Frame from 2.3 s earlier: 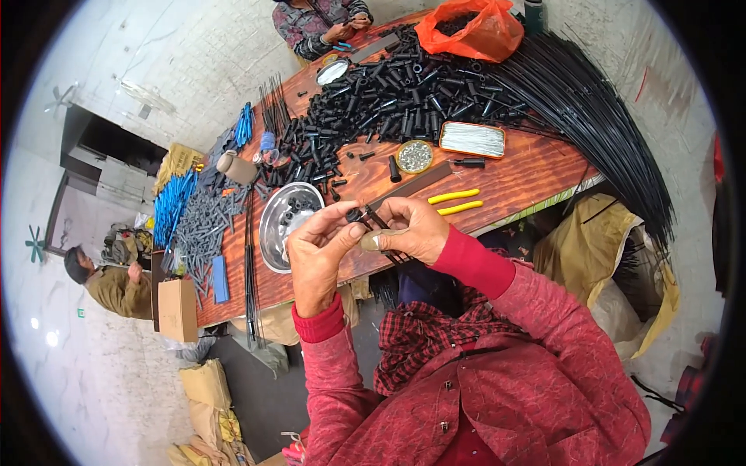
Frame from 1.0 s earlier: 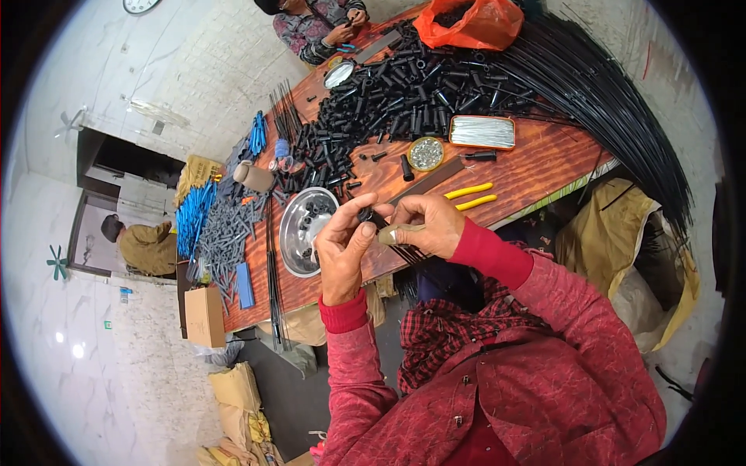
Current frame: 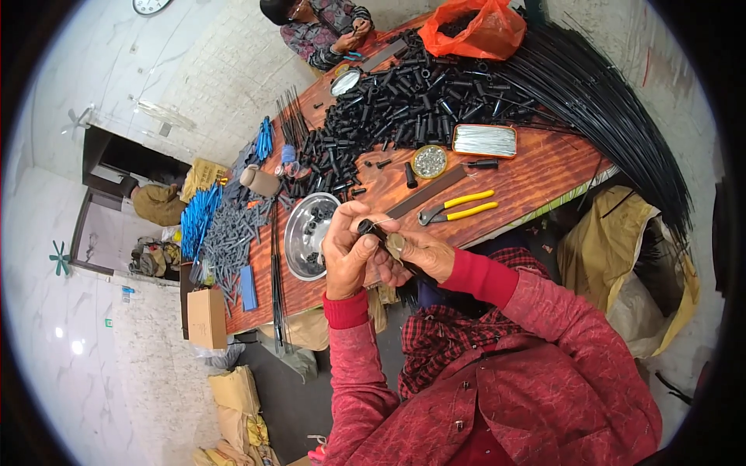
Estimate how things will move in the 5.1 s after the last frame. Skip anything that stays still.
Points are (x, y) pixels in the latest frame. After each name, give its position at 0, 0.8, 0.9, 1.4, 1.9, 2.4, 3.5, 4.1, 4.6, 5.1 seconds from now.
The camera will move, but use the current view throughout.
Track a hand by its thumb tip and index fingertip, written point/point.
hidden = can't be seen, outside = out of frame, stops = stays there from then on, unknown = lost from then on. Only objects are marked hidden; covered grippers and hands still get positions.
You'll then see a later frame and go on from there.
black umbrella rib bundle with wired hub: (390, 245) (391, 242) (390, 242) (389, 249) (395, 245) (410, 233) (412, 239) (419, 243) (403, 251) (405, 253)
left hand: (372, 237)/(367, 206) (378, 235)/(370, 206) (377, 236)/(367, 207) (384, 246)/(368, 219) (389, 247)/(379, 219) (396, 237)/(382, 211) (401, 233)/(389, 202) (406, 235)/(397, 204) (383, 232)/(390, 215) (381, 234)/(386, 217)
right hand: (395, 241)/(376, 252) (393, 241)/(385, 231) (391, 243)/(396, 232) (400, 251)/(401, 237) (400, 254)/(398, 241) (412, 245)/(407, 233) (414, 233)/(416, 230) (425, 228)/(418, 220) (409, 248)/(405, 234) (412, 255)/(405, 237)

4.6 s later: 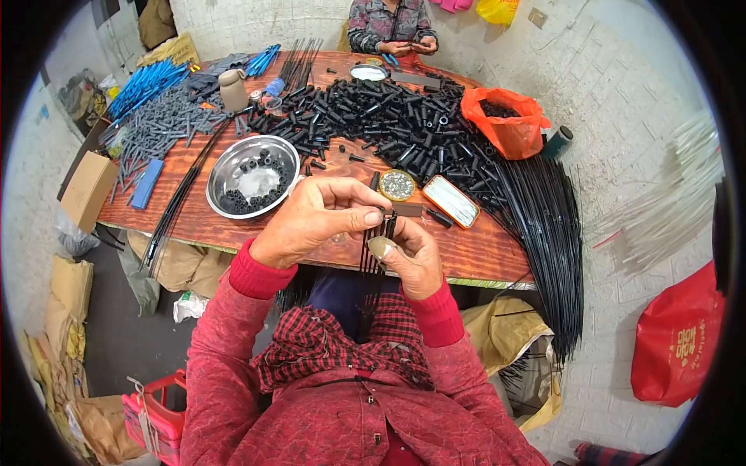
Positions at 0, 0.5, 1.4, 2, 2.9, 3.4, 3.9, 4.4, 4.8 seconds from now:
left hand: (380, 217)/(386, 206) (371, 217)/(378, 206) (366, 213)/(374, 209) (362, 201)/(366, 206) (357, 197)/(358, 203) (358, 198)/(368, 198) stops
right hand: (381, 246)/(376, 231) (376, 254)/(372, 233) (368, 257)/(365, 230) (367, 256)/(364, 234) (368, 251)/(366, 231) stops

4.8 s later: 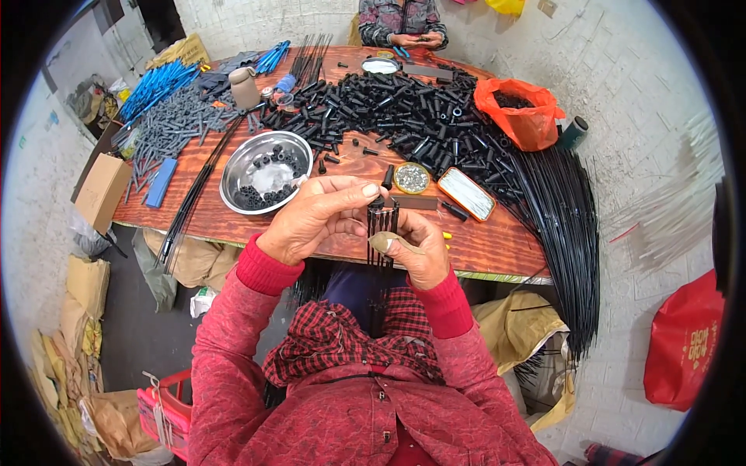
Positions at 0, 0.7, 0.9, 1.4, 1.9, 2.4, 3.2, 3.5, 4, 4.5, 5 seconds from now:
left hand: (368, 186)/(379, 192) (364, 182)/(376, 192) (362, 180)/(374, 189) (364, 181)/(376, 189) (370, 186)/(381, 193) (370, 188)/(379, 198) (378, 222)/(385, 200) (382, 220)/(388, 203) (368, 221)/(379, 204) stops
right hand: (381, 241)/(377, 221) (381, 239)/(378, 219) (381, 239)/(378, 219) (381, 239)/(376, 219) (378, 239)/(376, 226) (382, 241)/(374, 222) (380, 240)/(379, 228) (385, 239)/(380, 229) (375, 238)/(373, 236) (373, 237)/(367, 230) (373, 238)/(368, 228)

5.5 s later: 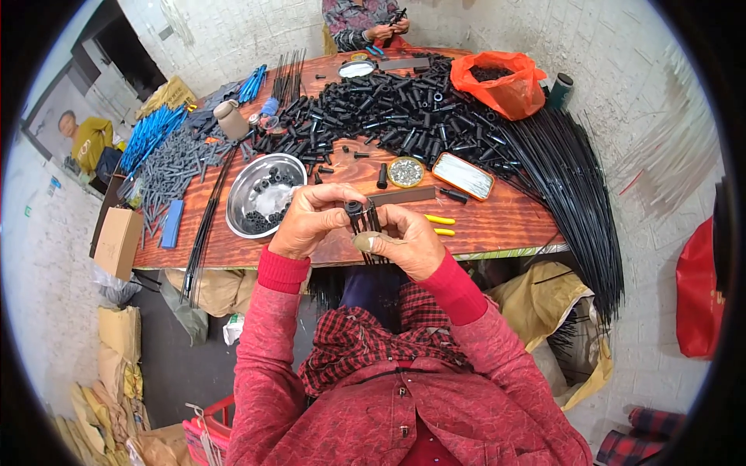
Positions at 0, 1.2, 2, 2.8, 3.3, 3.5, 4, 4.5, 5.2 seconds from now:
left hand: (346, 219)/(359, 200) (341, 201)/(344, 172) (343, 204)/(345, 182) (352, 210)/(348, 180) (356, 209)/(348, 179) (352, 208)/(350, 179) (360, 213)/(358, 184) (356, 215)/(356, 186) (368, 201)/(371, 196)
right hand: (362, 240)/(362, 231) (352, 229)/(356, 225) (357, 229)/(369, 227) (359, 230)/(371, 228) (361, 232)/(370, 225) (368, 228)/(376, 223) (369, 229)/(378, 225) (361, 230)/(371, 224) (369, 232)/(372, 240)

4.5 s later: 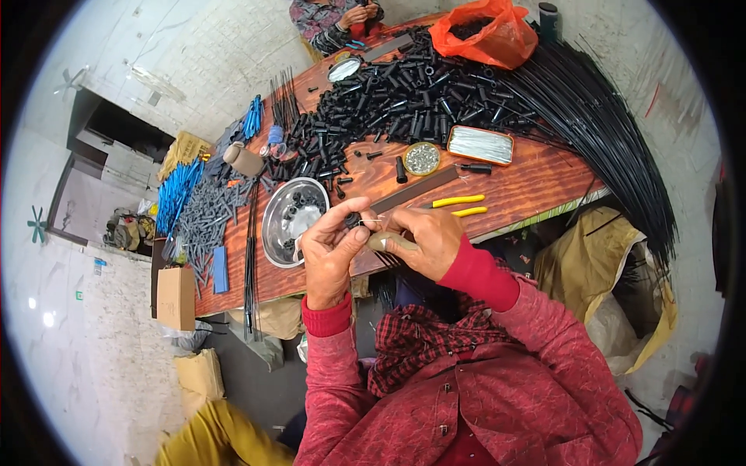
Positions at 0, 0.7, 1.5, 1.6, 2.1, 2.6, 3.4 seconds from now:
black umbrella rib bundle with wired hub: (379, 248) (384, 237) (391, 242) (390, 243) (393, 243) (400, 242) (383, 255)
left hand: (368, 230)/(363, 199) (375, 213)/(381, 204) (381, 211)/(383, 206) (381, 211)/(383, 207) (388, 211)/(390, 209) (394, 209)/(393, 209) (348, 214)/(369, 206)
right hand: (382, 240)/(392, 229) (390, 240)/(399, 244) (400, 210)/(402, 203) (400, 204)/(404, 203) (411, 201)/(398, 195) (412, 202)/(412, 201) (455, 222)/(457, 207)

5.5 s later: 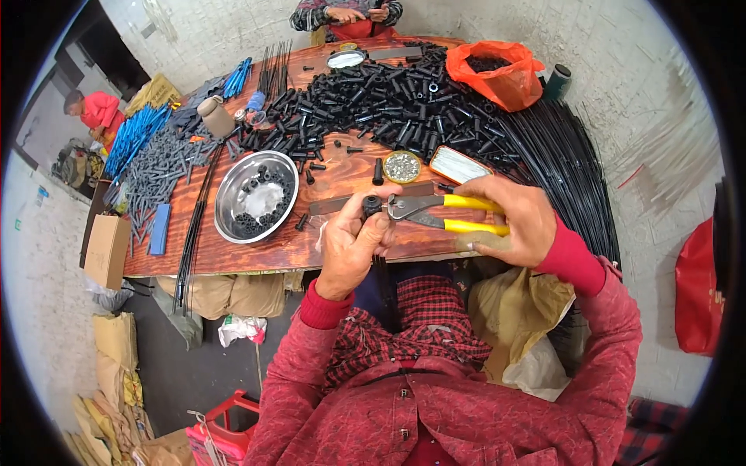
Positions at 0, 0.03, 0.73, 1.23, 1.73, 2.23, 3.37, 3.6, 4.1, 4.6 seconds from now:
black umbrella rib bundle with wired hub: (380, 259) (380, 259) (383, 262) (387, 262) (394, 266) (396, 265) (391, 261) (392, 262) (391, 264) (391, 267)
yellow-handled pliers: (445, 212) (446, 210) (448, 219) (452, 237) (456, 242) (461, 237) (458, 213) (454, 217) (451, 230) (451, 230)
left hand: (388, 213)/(396, 191) (388, 213)/(396, 190) (387, 215)/(398, 190) (389, 219)/(404, 196) (393, 224)/(412, 198) (400, 222)/(415, 197) (397, 215)/(408, 187) (396, 216)/(407, 188) stops
right hand: (469, 242)/(464, 206) (470, 235)/(468, 199) (477, 249)/(476, 200) (480, 242)/(455, 260) (484, 217)/(461, 275) (481, 271)/(467, 262) (482, 227)/(450, 202) (478, 232)/(463, 211) (460, 241)/(449, 244) (468, 241)/(448, 246)

